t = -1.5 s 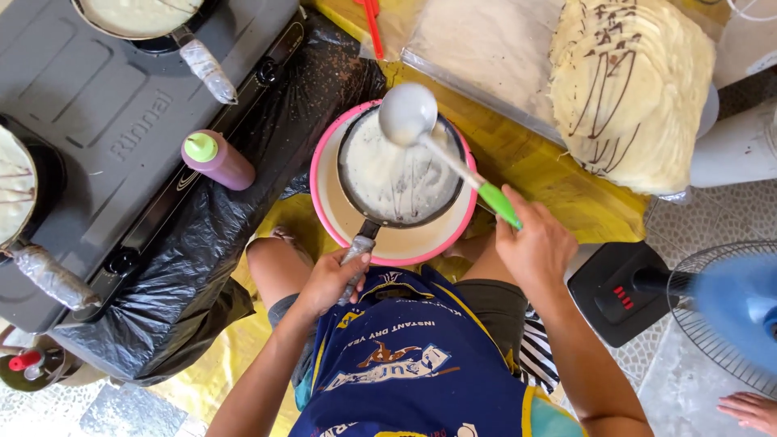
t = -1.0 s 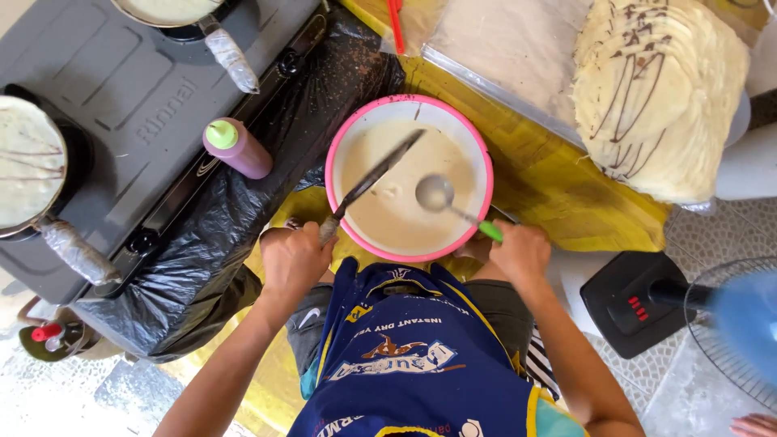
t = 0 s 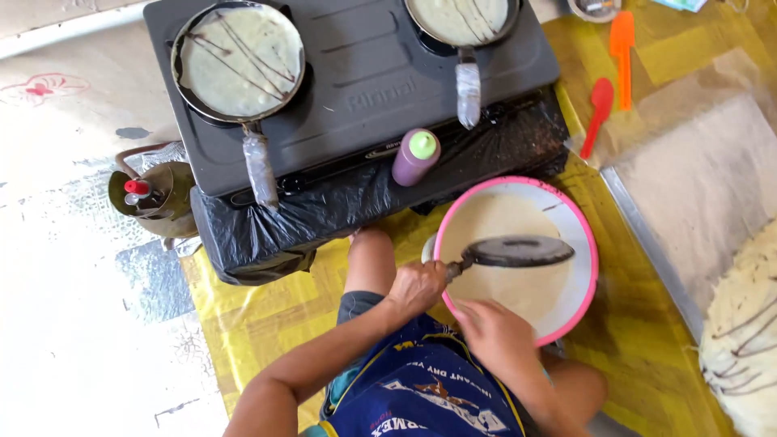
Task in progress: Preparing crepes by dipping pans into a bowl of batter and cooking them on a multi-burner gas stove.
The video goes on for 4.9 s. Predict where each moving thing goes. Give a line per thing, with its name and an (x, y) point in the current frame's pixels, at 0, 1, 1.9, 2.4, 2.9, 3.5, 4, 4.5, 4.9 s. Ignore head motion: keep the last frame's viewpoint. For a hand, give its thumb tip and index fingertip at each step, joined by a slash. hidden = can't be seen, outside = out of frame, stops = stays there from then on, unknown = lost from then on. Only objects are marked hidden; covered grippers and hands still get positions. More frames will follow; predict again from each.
small frying pan with foil-wrapped handle: (516, 251) (307, 66) (265, 90) (256, 76) stops
small frying pan with foil-wrapped handle: (239, 63) (484, 38) (647, 274) outside outside (746, 201) (445, 147) (393, 156) (429, 167)
left hand: (436, 277)/(436, 277) (320, 163)/(325, 181) (244, 131)/(260, 148) (251, 216)/(263, 223) (337, 242)/(336, 259) (418, 319)/(400, 314) (483, 305)/(481, 294) (434, 295)/(423, 281) (464, 303)/(450, 314)
right hand: (458, 315)/(459, 304) (543, 208)/(500, 206) (655, 415)/(632, 372) outside outside (768, 336)/outside (518, 294)/(490, 298) outside outside

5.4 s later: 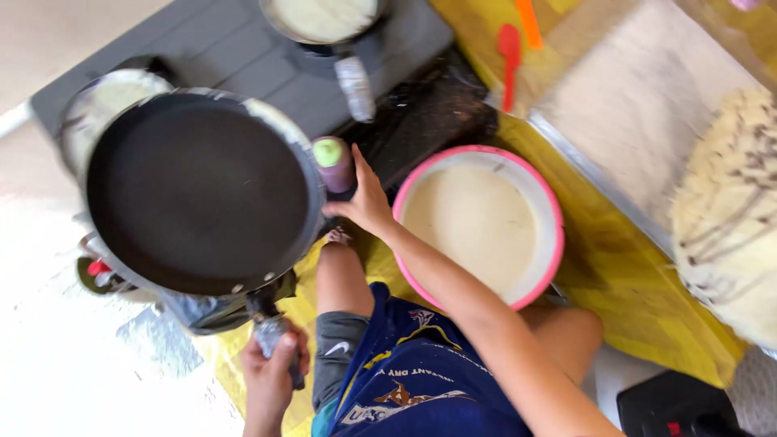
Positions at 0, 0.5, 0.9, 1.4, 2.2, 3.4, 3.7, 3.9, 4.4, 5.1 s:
small frying pan with foil-wrapped handle: (202, 194) (378, 241) (455, 246) (339, 198) (422, 219) (441, 197) (447, 205) (450, 175) (494, 251) (513, 249)
ladle with green handle: (511, 320) (511, 320) (511, 320) (511, 320) (499, 300) (539, 233) (533, 224) (532, 244) (541, 255) (563, 245)
purple squeeze bottle with green cap: (333, 165) (456, 273) (530, 315) (463, 193) (330, 161) stops
left hand: (294, 333)/(298, 336) (363, 322)/(351, 351) (421, 318)/(409, 331) (339, 314)/(337, 329) (384, 303)/(359, 317) (409, 253)/(403, 275) (408, 278)/(414, 297) (428, 274)/(432, 286) (452, 284)/(440, 303) (455, 323)/(450, 336)
right hand: (327, 209)/(360, 147) (438, 297)/(438, 243) (511, 326)/(521, 286) (438, 213)/(474, 175) (512, 310)/(519, 312) (601, 302)/(589, 276) (604, 301)/(591, 273) (617, 326)/(594, 298) (587, 330)/(588, 297) (618, 338)/(611, 305)

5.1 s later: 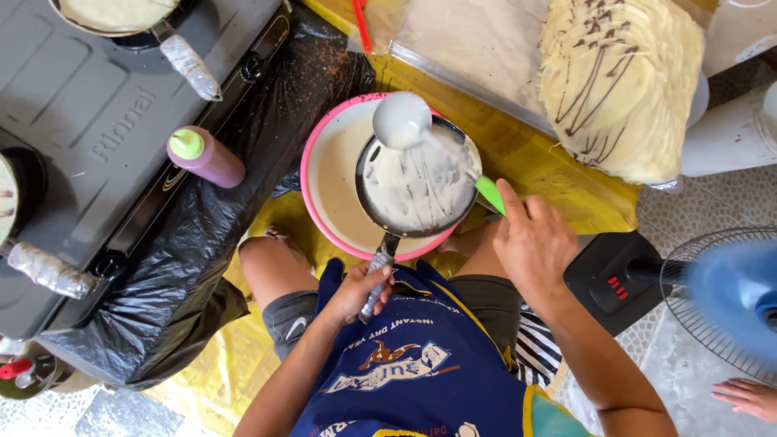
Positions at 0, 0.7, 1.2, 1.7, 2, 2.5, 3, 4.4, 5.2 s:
small frying pan with foil-wrapped handle: (416, 177) (358, 163) (384, 172) (377, 173) (364, 173) (278, 55) outside outside outside
small frying pan with foil-wrapped handle: (118, 12) (118, 12) (118, 12) (118, 12) (118, 12) outside (436, 50) (645, 3) (527, 80)
ladle with green handle: (449, 153) (460, 194) (439, 231) (441, 237) (454, 245) stops
left hand: (389, 265)/(391, 280) (329, 245)/(301, 256) (324, 244)/(306, 255) (319, 237)/(316, 246) (341, 233)/(331, 242) (302, 152)/(309, 181) (161, 31)/(184, 55) (184, 51)/(197, 75) (180, 59)/(222, 66)
right hand: (517, 215)/(500, 188) (497, 230)/(498, 209) (467, 256)/(456, 239) (449, 243)/(458, 232) (292, 107)/(290, 85) outside (509, 171)/(476, 162) (634, 149)/(644, 146) (566, 216)/(542, 197)

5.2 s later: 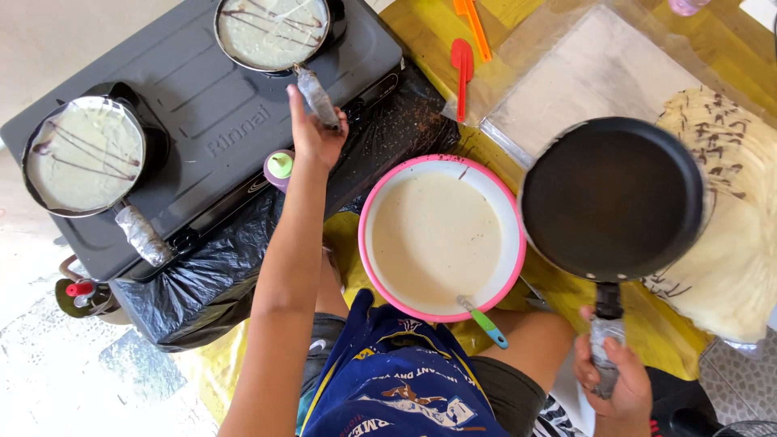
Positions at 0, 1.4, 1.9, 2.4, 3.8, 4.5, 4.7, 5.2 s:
small frying pan with foil-wrapped handle: (272, 27) (266, 74) stops
small frying pan with foil-wrapped handle: (613, 199) (395, 246) (439, 253) (200, 206) (423, 220) (415, 204) (416, 183) (448, 242)
ladle with green handle: (483, 322) (483, 322) (483, 322) (483, 322) (509, 285) (486, 221) (477, 239) (489, 249)
purple squeeze bottle with green cap: (280, 169) (445, 302) (503, 317) (345, 184) (289, 177) stops
left hand: (301, 87)/(332, 98) (368, 330)/(362, 341) (401, 333)/(395, 340) (269, 327)/(265, 338) (381, 272)/(368, 285) (378, 279)/(387, 299) (399, 283)/(402, 294) (407, 278)/(398, 299)
right hand: (616, 344)/(595, 313) (415, 310)/(438, 263) (465, 309)/(497, 285) (330, 201)/(357, 155) (570, 335)/(569, 305) (550, 294)/(546, 263) (550, 311)/(542, 282) (534, 320)/(539, 288)

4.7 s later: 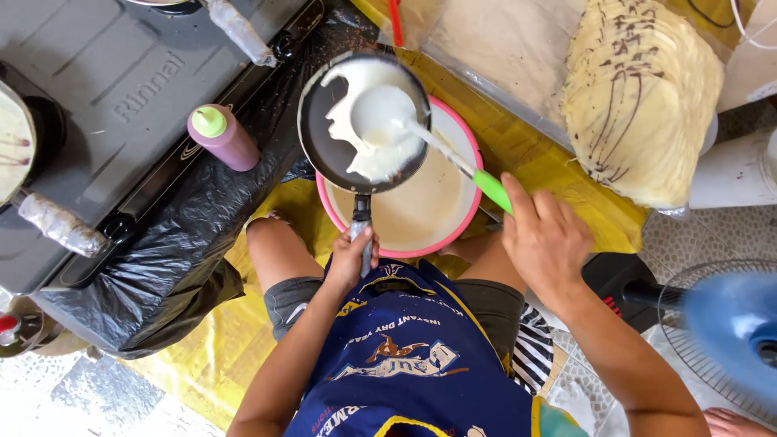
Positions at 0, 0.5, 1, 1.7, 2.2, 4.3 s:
small frying pan with foil-wrapped handle: (15, 146) (15, 146) (15, 146) (15, 146) (15, 146) (637, 124)
small frying pan with foil-wrapped handle: (364, 123) (413, 172) (433, 163) (405, 161) (402, 179) hidden
ladle with green handle: (442, 149) (452, 165) (482, 164) (458, 219) (447, 240) (463, 250)
left hand: (369, 227)/(375, 238) (377, 216)/(372, 240) (386, 251)/(380, 263) (338, 234)/(315, 241) (339, 243)/(333, 247) (171, 267)/(226, 260)
right hand: (518, 206)/(507, 179) (503, 224)/(502, 193) (525, 229)/(528, 198) (494, 249)/(488, 229) (463, 255)/(454, 240) (611, 231)/(652, 208)

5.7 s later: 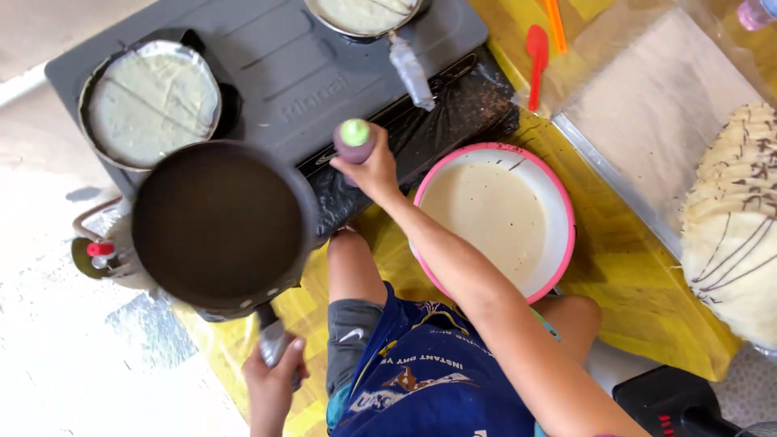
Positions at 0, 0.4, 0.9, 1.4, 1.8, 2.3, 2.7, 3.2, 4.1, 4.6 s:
small frying pan with foil-wrapped handle: (222, 227) (435, 226) (517, 253) (318, 177) (204, 214) (452, 220) (477, 216) (488, 207) (497, 173) (518, 248)
ladle with green handle: (546, 325) (546, 325) (546, 325) (546, 325) (535, 307) (523, 288) (586, 276) (557, 251) stops
purple squeeze bottle with green cap: (354, 146) (515, 281) (597, 293) (465, 171) (350, 159) stops
left hand: (301, 340)/(298, 341) (416, 313)/(399, 333) (472, 326)/(456, 336) (349, 304)/(340, 314) (300, 329)/(295, 328) (419, 300)/(392, 314) (428, 272)/(393, 272) (446, 259)/(431, 273) (469, 263)/(465, 279) (476, 288)/(458, 299)
right hand: (336, 165)/(367, 129) (475, 295)/(493, 251) (547, 308)/(582, 279) (444, 189)/(479, 148) (352, 196)/(384, 139) (533, 301)/(537, 304) (632, 318)/(633, 307) (611, 317)/(610, 290) (636, 327)/(624, 302) (593, 317)/(599, 290)

